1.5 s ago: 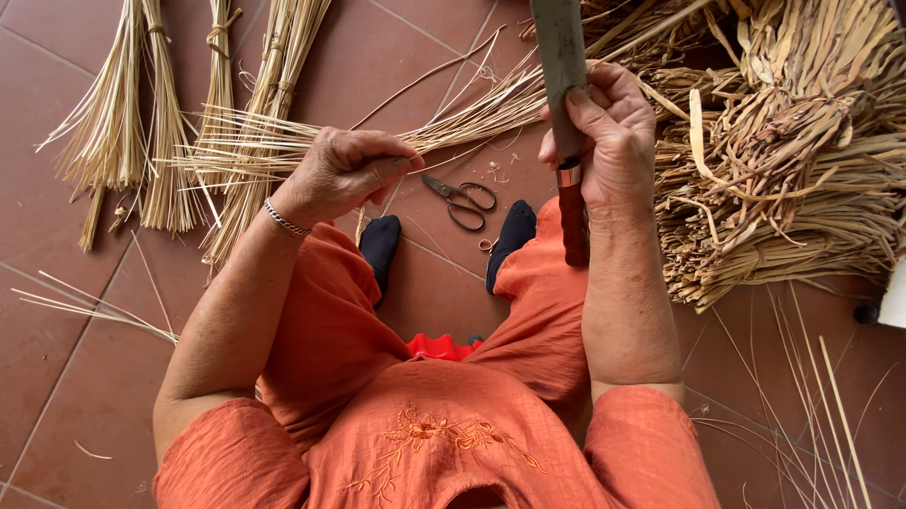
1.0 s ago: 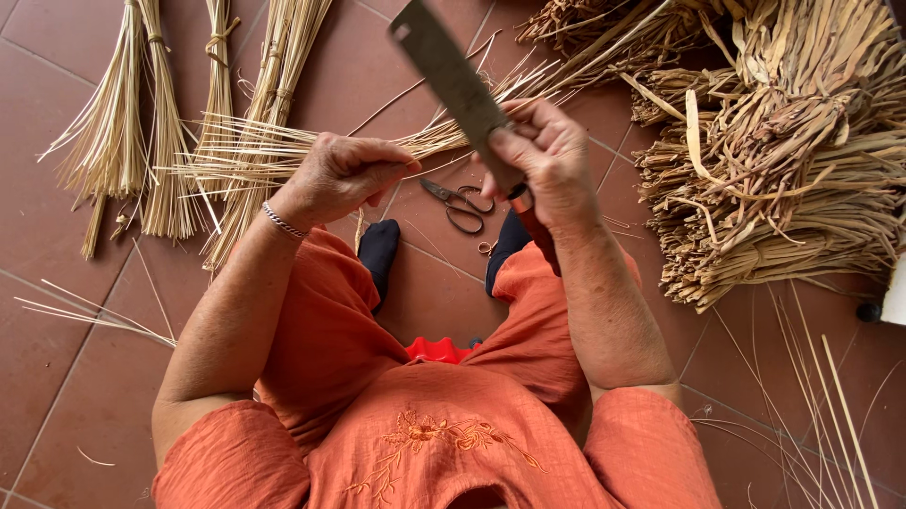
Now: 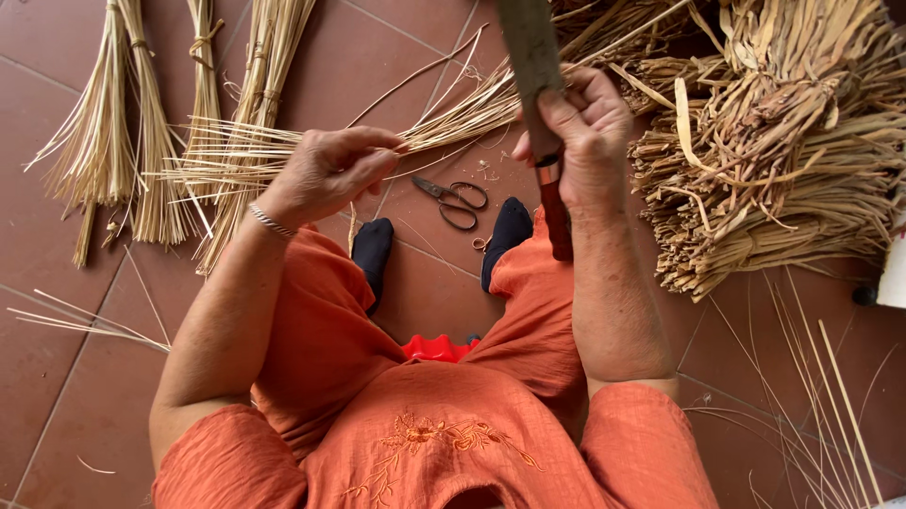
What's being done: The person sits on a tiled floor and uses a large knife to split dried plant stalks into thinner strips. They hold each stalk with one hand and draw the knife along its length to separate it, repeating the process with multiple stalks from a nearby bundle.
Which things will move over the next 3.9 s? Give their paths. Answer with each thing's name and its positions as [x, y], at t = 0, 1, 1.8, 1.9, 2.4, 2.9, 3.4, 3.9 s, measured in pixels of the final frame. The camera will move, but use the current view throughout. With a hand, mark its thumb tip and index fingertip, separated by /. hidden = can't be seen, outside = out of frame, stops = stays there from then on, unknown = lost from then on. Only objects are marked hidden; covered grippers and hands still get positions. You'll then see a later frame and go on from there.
cleaver knife with wooden handle: [539, 93] [549, 82] [481, 91] [517, 79] [583, 72] [444, 114] [444, 110] [556, 77]
thin pale plant strip: [488, 113] [488, 110] [507, 81] [488, 98] [492, 68] [462, 77] [502, 88] [525, 87]
left hand: [390, 159]/[398, 147] [377, 160]/[387, 150] [414, 153]/[422, 144] [400, 154]/[408, 146] [355, 132]/[359, 129] [414, 118]/[416, 112] [427, 139]/[425, 130] [395, 144]/[398, 139]
right hand: [546, 88]/[550, 84] [556, 86]/[562, 82] [498, 102]/[503, 95] [525, 90]/[529, 82] [584, 71]/[587, 40] [458, 118]/[455, 83] [462, 117]/[458, 102] [563, 77]/[560, 66]

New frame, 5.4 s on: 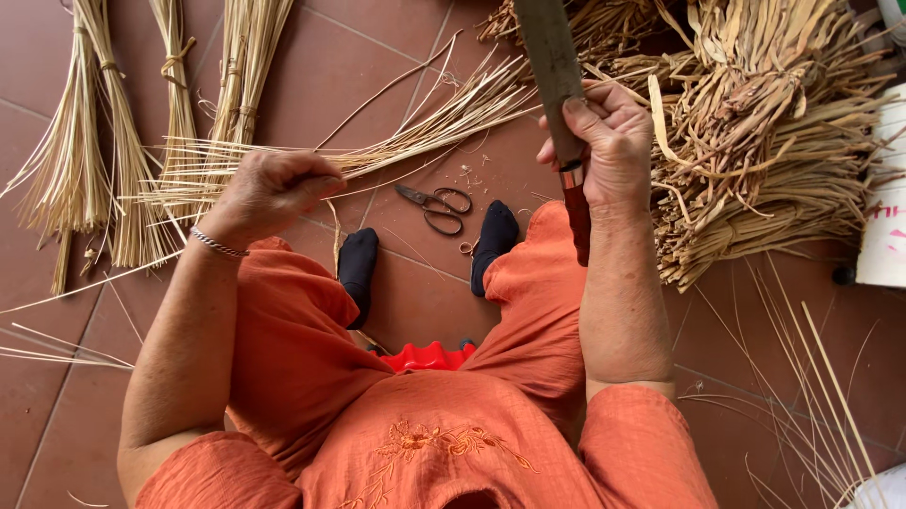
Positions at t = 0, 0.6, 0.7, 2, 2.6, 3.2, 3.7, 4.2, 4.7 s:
cleaver knife with wooden handle: [559, 93] [570, 98] [552, 96] [464, 83] [421, 115] [515, 75] [418, 116] [435, 112] [526, 82]
thin pale plant strip: [411, 161] hidden hidden [420, 80] [432, 95] [445, 97] [401, 139] [405, 140] [418, 134]
left hand: [337, 185]/[339, 179] [131, 41]/[137, 37] [103, 45]/[103, 36] [373, 118]/[370, 117] [393, 140]/[391, 134] [356, 159]/[354, 152] [398, 148]/[398, 144] [389, 163]/[385, 157] [352, 179]/[350, 174]
right hand: [577, 95]/[576, 91] [577, 90]/[574, 82] [560, 90]/[557, 81] [465, 80]/[456, 51] [434, 114]/[432, 99] [517, 69]/[523, 58] [431, 118]/[429, 93] [452, 114]/[453, 108] [529, 83]/[530, 81]

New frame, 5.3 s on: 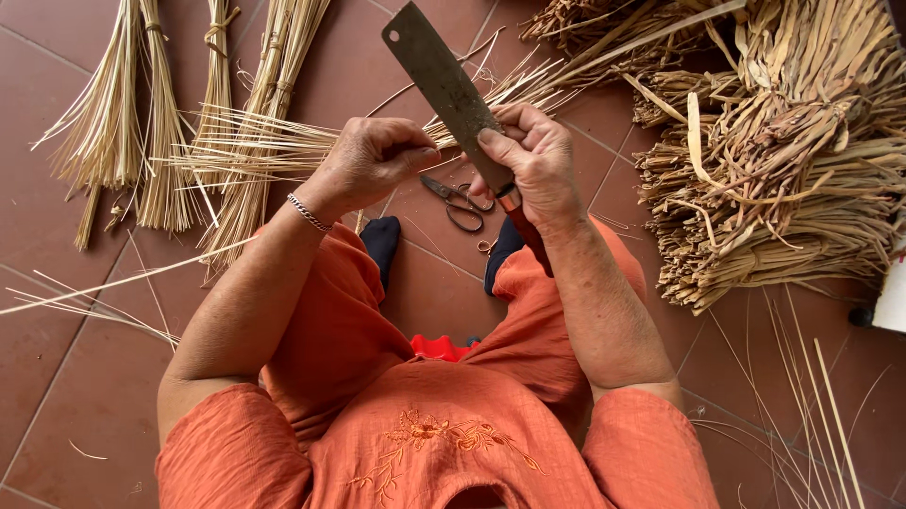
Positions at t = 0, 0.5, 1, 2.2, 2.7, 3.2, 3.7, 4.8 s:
cleaver knife with wooden handle: [470, 124] [559, 100] [689, 102] [569, 81] [534, 69] [517, 66] [479, 85] [593, 75]
thin pale plant strip: [396, 164] [389, 164] [297, 166] hidden hidden hidden hidden hidden
thin pale plant strip: hidden hidden hidden hidden hidden [302, 139] [444, 76] [492, 99]
left hand: [433, 158]/[433, 155] [401, 173]/[403, 167] [327, 144]/[331, 141] [128, 249]/[132, 246] [293, 141]/[296, 133] [317, 122]/[326, 115] [431, 94]/[432, 66] [400, 139]/[415, 154]
right hand: [491, 128]/[491, 122] [565, 106]/[565, 98] [692, 86]/[694, 77] [554, 39]/[553, 49] [540, 52]/[543, 51] [515, 51]/[517, 45] [491, 95]/[484, 56] [598, 64]/[595, 51]

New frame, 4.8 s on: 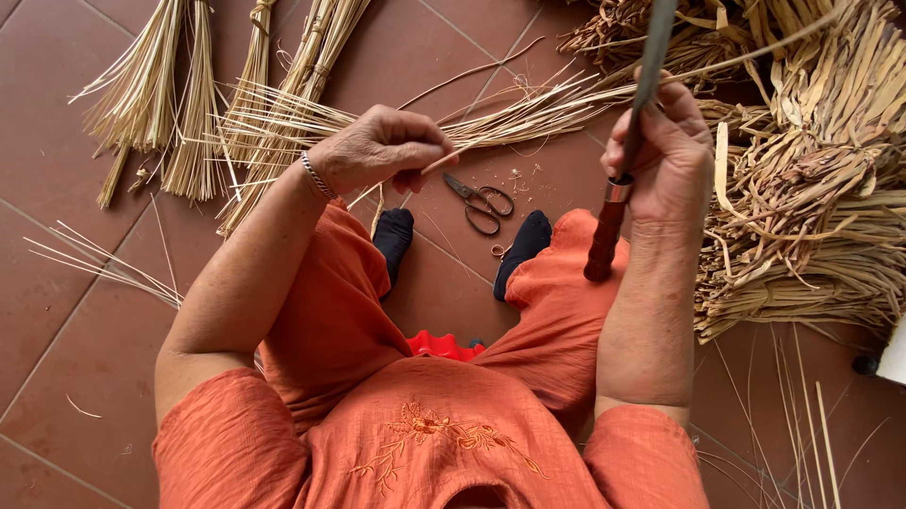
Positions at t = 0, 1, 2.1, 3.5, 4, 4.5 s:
cleaver knife with wooden handle: [640, 107] [473, 151] [566, 113] [549, 115] [585, 104] [567, 102]
thin pale plant strip: [538, 119] [497, 135] [527, 136] [530, 119] [533, 113] [532, 110]
left hand: [444, 148]/[454, 163] [471, 159]/[477, 147] [463, 172]/[466, 171] [469, 143]/[465, 142] [443, 144]/[440, 141] [472, 134]/[471, 128]
right hand: [646, 97]/[644, 85] [493, 161]/[495, 139] [580, 121]/[583, 100] [560, 125]/[567, 108] [594, 107]/[600, 94] [571, 110]/[577, 87]

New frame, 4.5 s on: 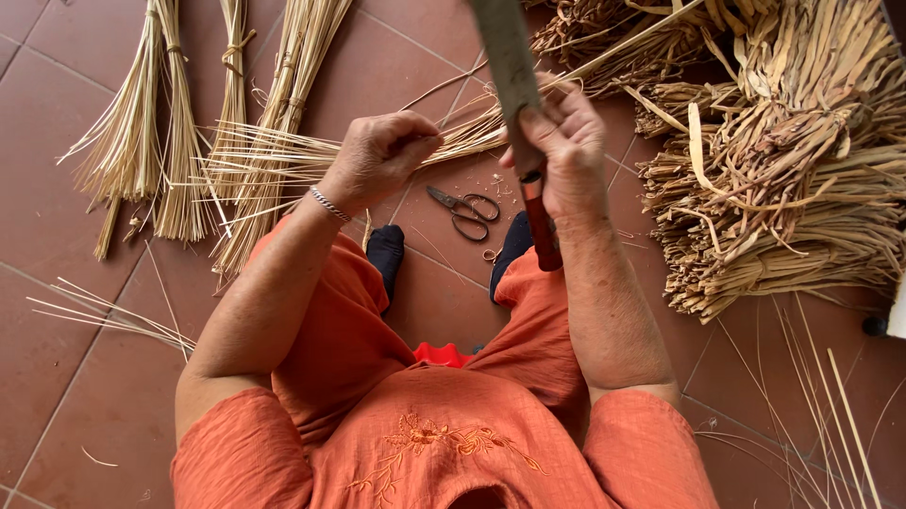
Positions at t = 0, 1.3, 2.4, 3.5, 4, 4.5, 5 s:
cleaver knife with wooden handle: [520, 102] [528, 108] [547, 111] [561, 102] [481, 144] [473, 140] [529, 117]
thin pale plant strip: [488, 113] [492, 117] [503, 123] [493, 99] [490, 115] [493, 126] [506, 131]
left hand: [437, 143]/[436, 138] [427, 155]/[427, 149] [424, 165]/[427, 151] [431, 128]/[431, 129] [442, 141]/[448, 135] [445, 156]/[450, 148] [438, 166]/[442, 158]
right hand: [524, 108]/[527, 86] [531, 113]/[536, 95] [551, 113]/[556, 104] [567, 99]/[577, 69] [490, 144]/[491, 114] [486, 147]/[488, 129] [537, 120]/[542, 109]

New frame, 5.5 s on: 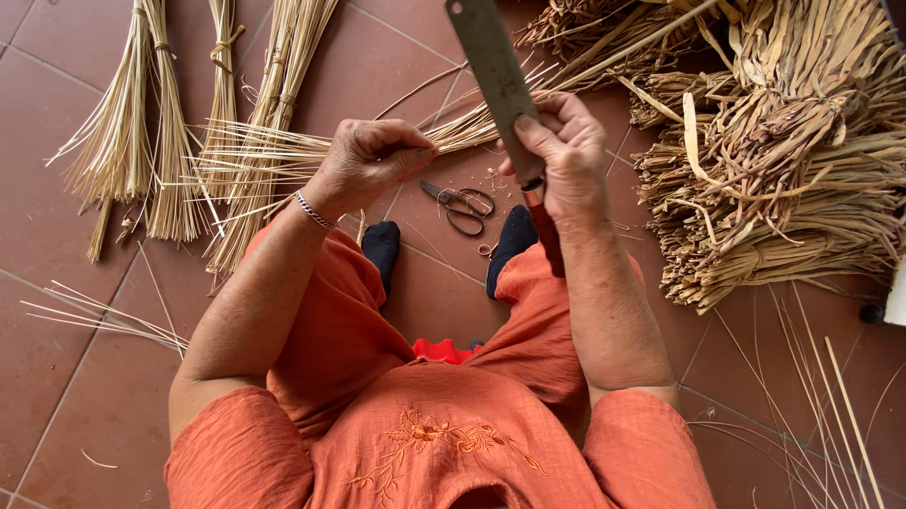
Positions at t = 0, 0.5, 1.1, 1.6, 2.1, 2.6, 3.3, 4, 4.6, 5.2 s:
cleaver knife with wooden handle: [512, 110] [557, 104] [559, 107] [572, 107] [470, 137] [523, 112] [516, 107] [554, 97] [497, 121] [685, 103]
thin pale plant strip: [493, 120] [502, 122] [500, 117] [501, 101] [474, 103] [478, 96] [487, 97] [488, 77] [475, 97] [501, 94]
left hand: [430, 160]/[434, 151] [408, 165]/[411, 159] [443, 152]/[442, 139] [443, 145]/[452, 108] [453, 125]/[448, 95] [450, 120]/[447, 104] [446, 128]/[446, 124] [444, 120]/[446, 111] [446, 123]/[445, 114] [422, 116]/[424, 114]
right hand: [515, 120]/[519, 109] [567, 108]/[575, 101] [567, 102]/[575, 98] [578, 99]/[573, 62] [482, 143]/[477, 108] [535, 114]/[533, 80] [527, 108]/[528, 77] [559, 91]/[563, 59] [508, 121]/[509, 97] [718, 85]/[728, 59]

